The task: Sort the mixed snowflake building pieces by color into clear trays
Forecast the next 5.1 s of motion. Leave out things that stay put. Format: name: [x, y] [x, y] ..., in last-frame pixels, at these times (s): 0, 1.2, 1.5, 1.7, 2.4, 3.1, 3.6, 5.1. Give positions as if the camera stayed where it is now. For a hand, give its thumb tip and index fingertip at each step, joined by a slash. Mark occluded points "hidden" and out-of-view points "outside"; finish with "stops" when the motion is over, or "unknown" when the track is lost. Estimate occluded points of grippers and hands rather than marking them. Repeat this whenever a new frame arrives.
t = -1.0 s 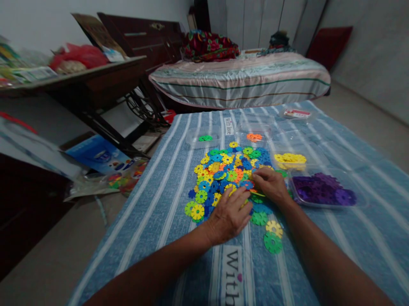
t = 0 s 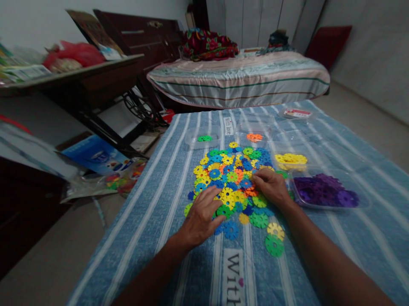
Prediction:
left hand: [222, 214]/[222, 207] [222, 209]/[225, 207] [220, 207]/[225, 207] [218, 206]/[223, 208] [210, 206]/[216, 208] [205, 205]/[213, 200] [206, 167]/[203, 166] [207, 164]/[202, 165]

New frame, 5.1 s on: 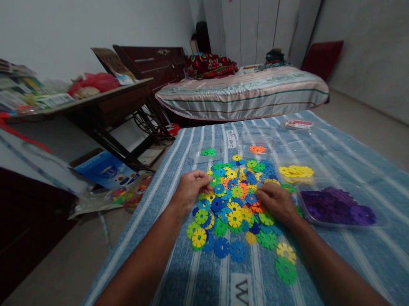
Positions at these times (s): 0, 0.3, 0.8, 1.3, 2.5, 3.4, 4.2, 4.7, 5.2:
green snowflake piece: [222, 218] [222, 218] [222, 218] [222, 228] [218, 217] [214, 195] [209, 154] stops
left hand: [213, 179]/[208, 180] [210, 175]/[208, 176] [220, 232]/[221, 227] [223, 233]/[220, 233] [213, 218]/[213, 226] [212, 187]/[211, 192] [210, 207]/[211, 208] [207, 240]/[205, 220] [206, 242]/[212, 227]

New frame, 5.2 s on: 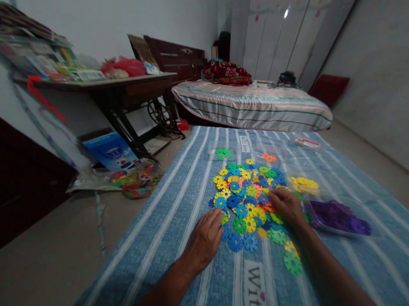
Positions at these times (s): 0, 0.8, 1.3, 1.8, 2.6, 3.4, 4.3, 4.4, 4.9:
green snowflake piece: [239, 225] [239, 225] [239, 225] [239, 225] [239, 225] [239, 225] [237, 215] [237, 214] [232, 177]
left hand: [220, 229]/[226, 217] [215, 227]/[224, 218] [214, 226]/[224, 217] [213, 227]/[224, 218] [212, 219]/[217, 213] [218, 215]/[221, 210] [236, 220]/[237, 217] [236, 219]/[236, 218] [233, 205]/[235, 207]
right hand: [270, 194]/[269, 199] [277, 206]/[278, 202] [268, 235]/[276, 218] [262, 222]/[263, 208] [262, 203]/[256, 195] [251, 218]/[249, 211] [255, 212]/[251, 208] stops

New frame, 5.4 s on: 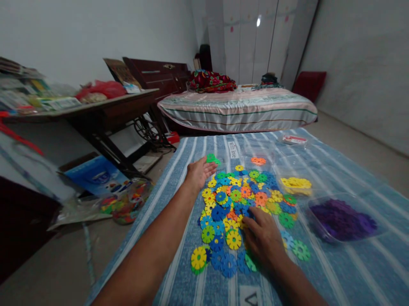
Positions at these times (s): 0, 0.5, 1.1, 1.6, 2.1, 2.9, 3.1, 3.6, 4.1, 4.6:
green snowflake piece: hidden hidden hidden [235, 236] [238, 237] [211, 159] [211, 162] hidden hidden hidden
green snowflake piece: [197, 266] [197, 266] [197, 266] [197, 266] [197, 266] [197, 266] [197, 266] [197, 266] [208, 257] [218, 248]
yellow snowflake piece: [199, 258] [199, 258] [199, 258] [199, 258] [199, 258] [199, 258] [199, 258] [199, 258] [202, 259] [210, 244]
left hand: [210, 160]/[211, 164] [230, 228]/[231, 230] [237, 243]/[234, 243] [219, 217]/[219, 212] [235, 242]/[233, 237] [206, 165]/[203, 164] [205, 174]/[204, 174] [203, 257]/[201, 251] [205, 266]/[205, 260] [216, 251]/[218, 238]

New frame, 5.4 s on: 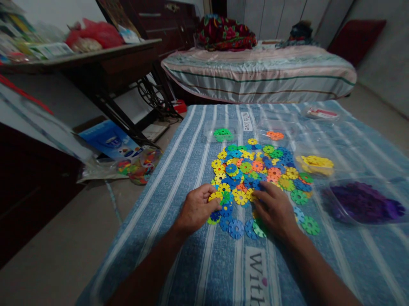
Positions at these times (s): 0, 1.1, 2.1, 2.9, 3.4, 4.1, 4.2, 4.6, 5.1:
green snowflake piece: [225, 198] [246, 203] [218, 131] hidden hidden hidden hidden hidden hidden
yellow snowflake piece: [215, 198] [245, 195] [251, 195] [251, 195] [251, 195] [251, 195] [251, 195] [251, 195] hidden
green snowflake piece: [259, 228] [259, 228] [259, 228] [261, 226] [261, 222] [224, 128] [221, 119] [223, 130] hidden
left hand: [221, 202]/[217, 198] [242, 206]/[239, 213] [241, 190]/[240, 192] [263, 237]/[264, 225] [261, 231]/[263, 224] [221, 130]/[220, 135] [221, 126]/[220, 130] [251, 188]/[251, 191] [265, 217]/[269, 209]
right hand: [256, 200]/[253, 195] [250, 207]/[246, 205] [261, 193]/[258, 199] [274, 185]/[271, 192] stops

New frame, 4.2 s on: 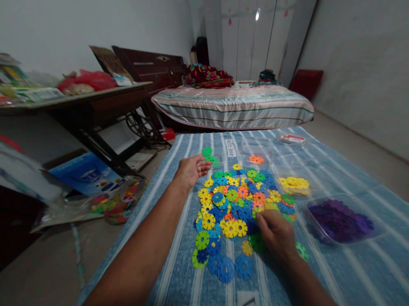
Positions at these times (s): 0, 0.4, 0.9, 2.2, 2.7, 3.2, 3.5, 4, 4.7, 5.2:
green snowflake piece: [207, 153] [209, 163] hidden hidden hidden hidden hidden hidden hidden hidden
green snowflake piece: [257, 241] [257, 241] hidden [238, 223] [231, 213] [228, 210] [226, 207] [208, 155] [211, 161] [211, 161]
left hand: [207, 159]/[207, 162] [241, 219]/[241, 222] [259, 252]/[261, 241] [234, 220]/[237, 227] [228, 214]/[230, 217] [225, 212]/[227, 215] [221, 207]/[223, 210] [213, 160]/[214, 162] [243, 251]/[245, 247] [238, 252]/[237, 250]
right hand: [259, 216]/[258, 223] [259, 215]/[259, 224] [261, 215]/[259, 223] [262, 251]/[263, 234] [242, 252]/[236, 238] [264, 228]/[259, 222] [271, 218]/[267, 215] [273, 214]/[268, 214] stops

